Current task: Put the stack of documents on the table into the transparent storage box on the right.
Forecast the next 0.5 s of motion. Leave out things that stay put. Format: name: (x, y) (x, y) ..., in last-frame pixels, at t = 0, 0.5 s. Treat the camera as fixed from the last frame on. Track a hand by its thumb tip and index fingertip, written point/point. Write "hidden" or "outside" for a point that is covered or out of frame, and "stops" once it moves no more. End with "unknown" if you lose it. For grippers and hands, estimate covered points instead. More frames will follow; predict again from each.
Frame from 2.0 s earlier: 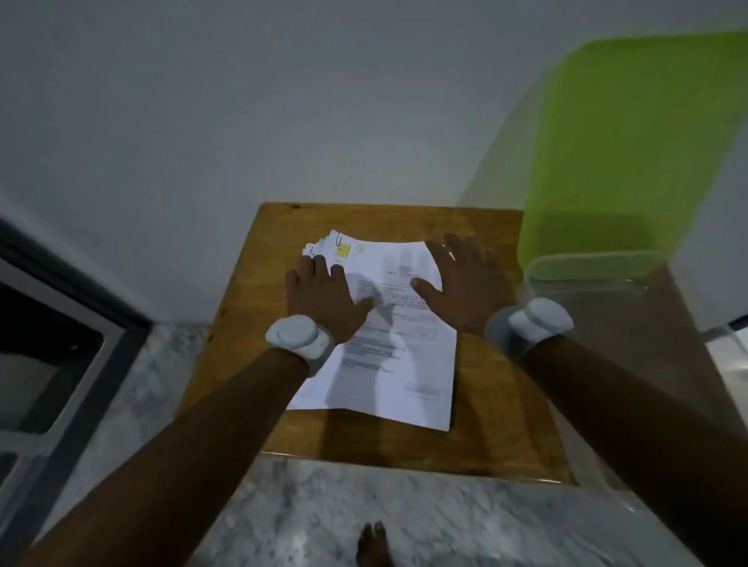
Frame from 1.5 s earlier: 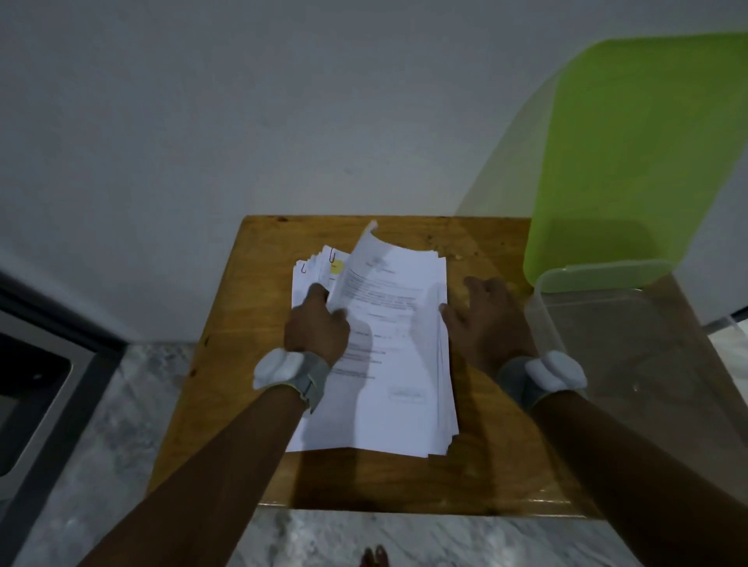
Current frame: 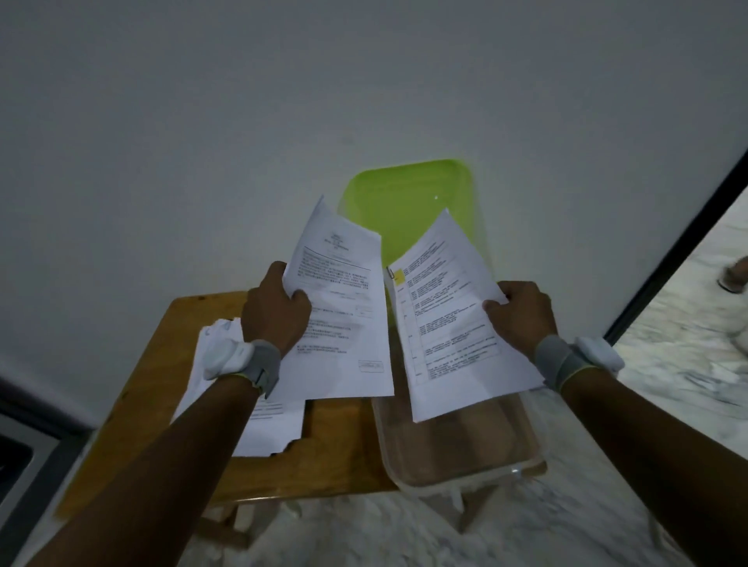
clipped document with letterhead: (337, 310) (394, 360)
document with small yellow tab: (456, 321) (463, 395)
left hand: (300, 289)/(297, 284) (362, 339)/(349, 320)
right hand: (489, 303)/(481, 302) (480, 376)/(483, 367)

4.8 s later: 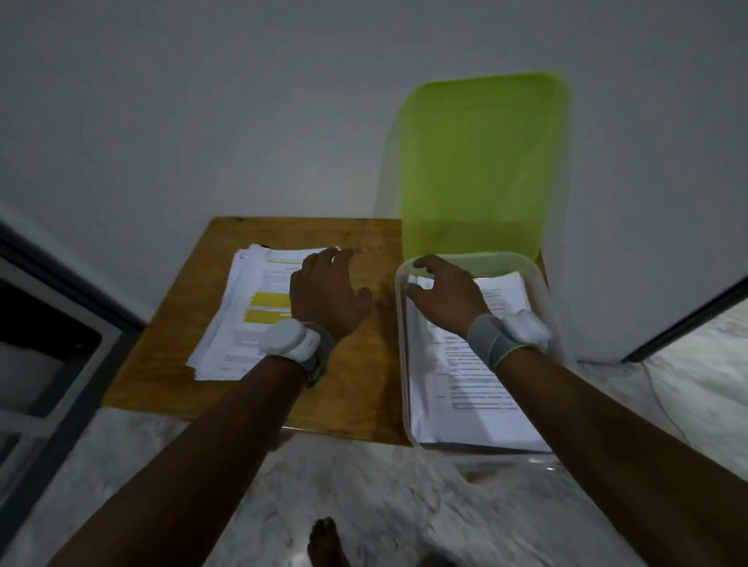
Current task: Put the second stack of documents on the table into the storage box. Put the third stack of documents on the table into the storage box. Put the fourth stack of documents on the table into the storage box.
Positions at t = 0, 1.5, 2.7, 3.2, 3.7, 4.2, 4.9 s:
yellow-highlighted document: (269, 313) (232, 301) (294, 221) (424, 303) (475, 356) stops
document with printed table: hidden hidden (449, 254) (514, 378) hidden hidden hidden
left hand: (369, 286)/(352, 251) (223, 280)/(228, 268) (245, 200)/(255, 201) (387, 291)/(392, 273) (445, 339)/(436, 305) (373, 280)/(356, 244) (245, 307)/(225, 293)
right hand: (406, 283)/(414, 264) (301, 289)/(323, 298) (506, 217)/(498, 202) (548, 349)/(537, 332) (546, 310)/(546, 290) (400, 274)/(404, 256) (298, 297)/(307, 286)

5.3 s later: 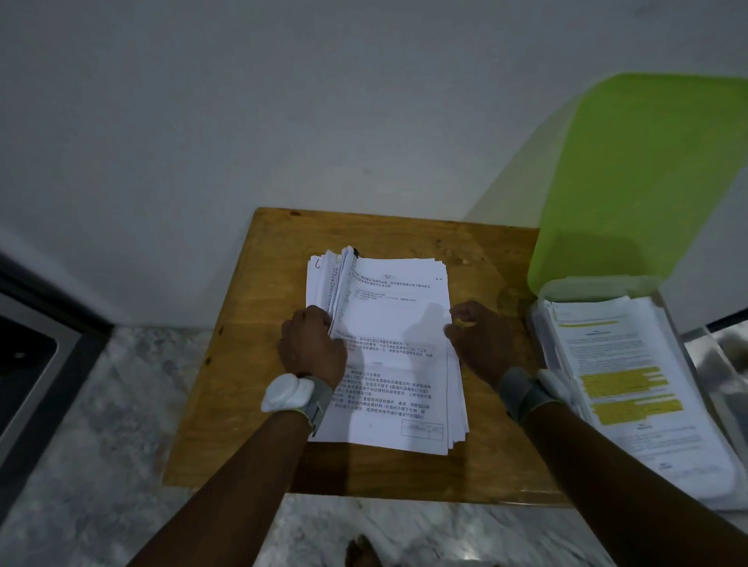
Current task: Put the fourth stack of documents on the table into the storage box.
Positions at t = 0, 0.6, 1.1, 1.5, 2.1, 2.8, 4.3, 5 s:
thick document with black binder clip: (386, 351) (403, 348) (409, 356) (426, 369) (342, 348) (317, 335) (642, 393) (633, 394)
stamped document with black binder clip: hidden hidden hidden (349, 284) (349, 284) (448, 351) (747, 414) hidden
left hand: (339, 340)/(328, 325) (348, 340)/(331, 308) (363, 327)/(351, 309) (377, 322)/(360, 303) (292, 292)/(285, 279) (258, 279)/(254, 273) (617, 333)/(596, 308) (528, 295)/(503, 263)
right hand: (446, 324)/(450, 312) (457, 328)/(458, 317) (465, 330)/(465, 321) (475, 320)/(475, 309) (418, 325)/(444, 320) (476, 327)/(483, 308) outside/(739, 327) (558, 313)/(546, 291)

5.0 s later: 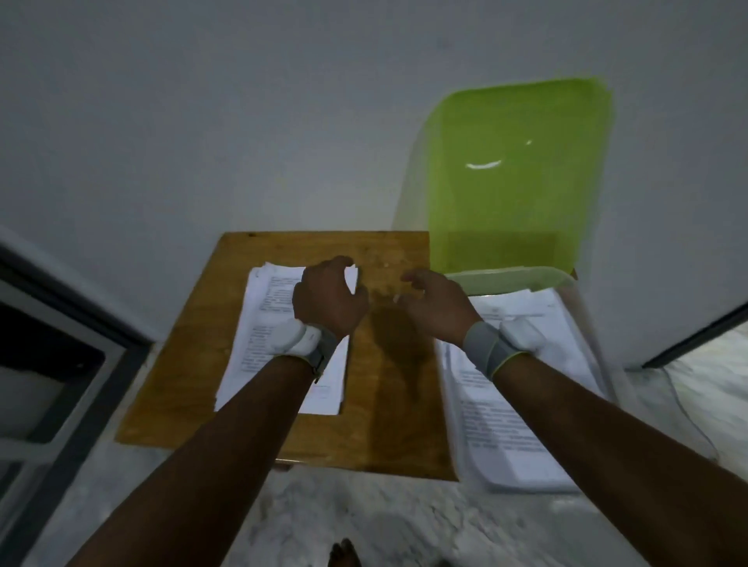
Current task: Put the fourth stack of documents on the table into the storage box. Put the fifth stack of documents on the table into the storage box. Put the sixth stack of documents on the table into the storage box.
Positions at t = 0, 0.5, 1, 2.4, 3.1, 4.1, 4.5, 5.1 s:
paperclipped Chinese text document: (284, 333) (284, 333) (277, 326) (416, 291) (532, 387) (514, 370) stops
document with half-page table: hidden hidden (336, 336) (574, 341) hidden hidden hidden hidden
Chinese text document with dark paperclip: hidden hidden hidden (278, 334) (278, 334) (278, 334) (268, 321) (194, 272)
left hand: (365, 281)/(352, 257) (278, 328)/(247, 320) (249, 302)/(248, 293) (368, 265)/(367, 259) (497, 364)/(474, 325) (264, 331)/(233, 327) (239, 309)/(242, 320) (175, 273)/(183, 288)
right hand: (394, 296)/(398, 279) (318, 325)/(326, 312) (342, 317)/(349, 312) (608, 321)/(612, 306) (588, 339)/(586, 317) (321, 326)/(333, 314) (336, 323)/(344, 322) (347, 328)/(355, 319)

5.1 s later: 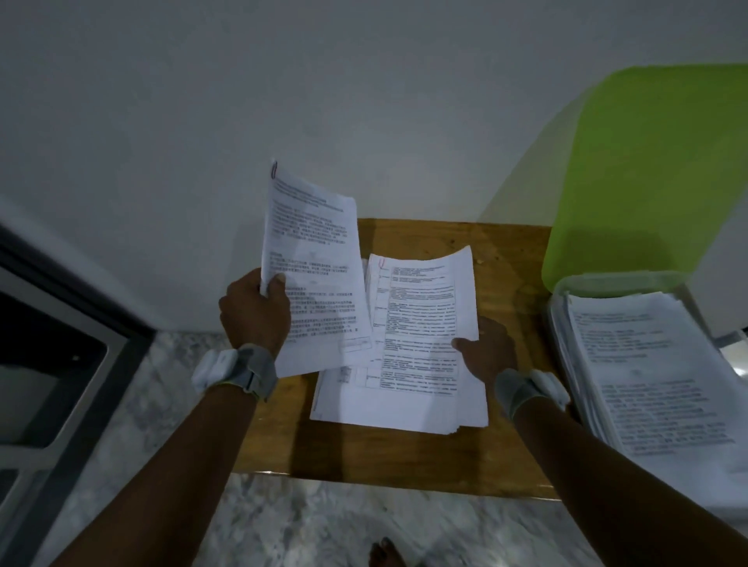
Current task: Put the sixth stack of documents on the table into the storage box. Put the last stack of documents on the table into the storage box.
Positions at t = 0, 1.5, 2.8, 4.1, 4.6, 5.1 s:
Chinese text document with dark paperclip: (313, 278) (664, 378) (647, 405) stops
table document with red paperclip: (421, 333) (741, 409) hidden hidden hidden hidden
text document with red paperclip: hidden (509, 369) (382, 347) (343, 317) (454, 294) (741, 319)
table document with dark header line: hidden hidden hidden (408, 319) (573, 294) (731, 358)
left hand: (277, 277)/(284, 294) (641, 362)/(614, 351) (354, 342)/(330, 327) (308, 300)/(302, 290) (427, 254)/(421, 234) (671, 264)/(658, 238)
right hand: (453, 339)/(456, 329) (747, 374)/(735, 345) (434, 334)/(441, 317) (425, 336)/(430, 325) (635, 272)/(627, 259) outside

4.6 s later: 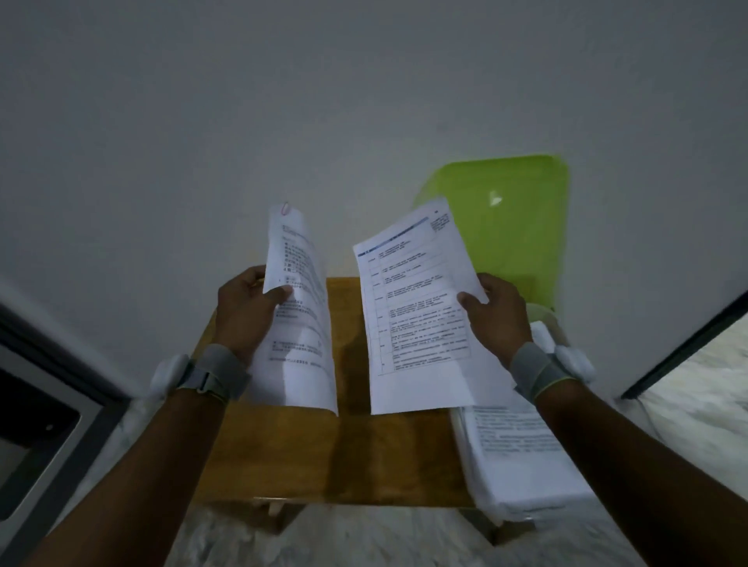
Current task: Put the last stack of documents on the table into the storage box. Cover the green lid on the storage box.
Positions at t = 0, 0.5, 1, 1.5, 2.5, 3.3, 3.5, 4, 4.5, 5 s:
text document with red paperclip: (294, 313) (475, 317) (515, 350) (529, 405) (525, 405) hidden hidden hidden hidden hidden
table document with dark header line: (423, 316) (554, 361) (558, 410) hidden hidden hidden hidden hidden hidden hidden
green plastic lid: (497, 234) (497, 234) (497, 234) (497, 234) (494, 232) (530, 402) (529, 404) (534, 406) (540, 403) (523, 392)
left hand: (289, 289)/(288, 275) (439, 284)/(433, 268) (493, 320)/(486, 304) (485, 394)/(468, 377) (459, 232)/(429, 245) (512, 430)/(445, 394) (507, 455)/(444, 398) (513, 464)/(455, 401) (518, 508)/(487, 393) (517, 405)/(487, 342)
right hand: (460, 295)/(461, 287) (594, 333)/(588, 317) (586, 358)/(583, 332) (605, 351)/(600, 333) (573, 229)/(555, 246) (602, 419)/(600, 376) (601, 421)/(595, 375) (607, 424)/(599, 380) (600, 476)/(563, 380) (555, 409)/(536, 342)

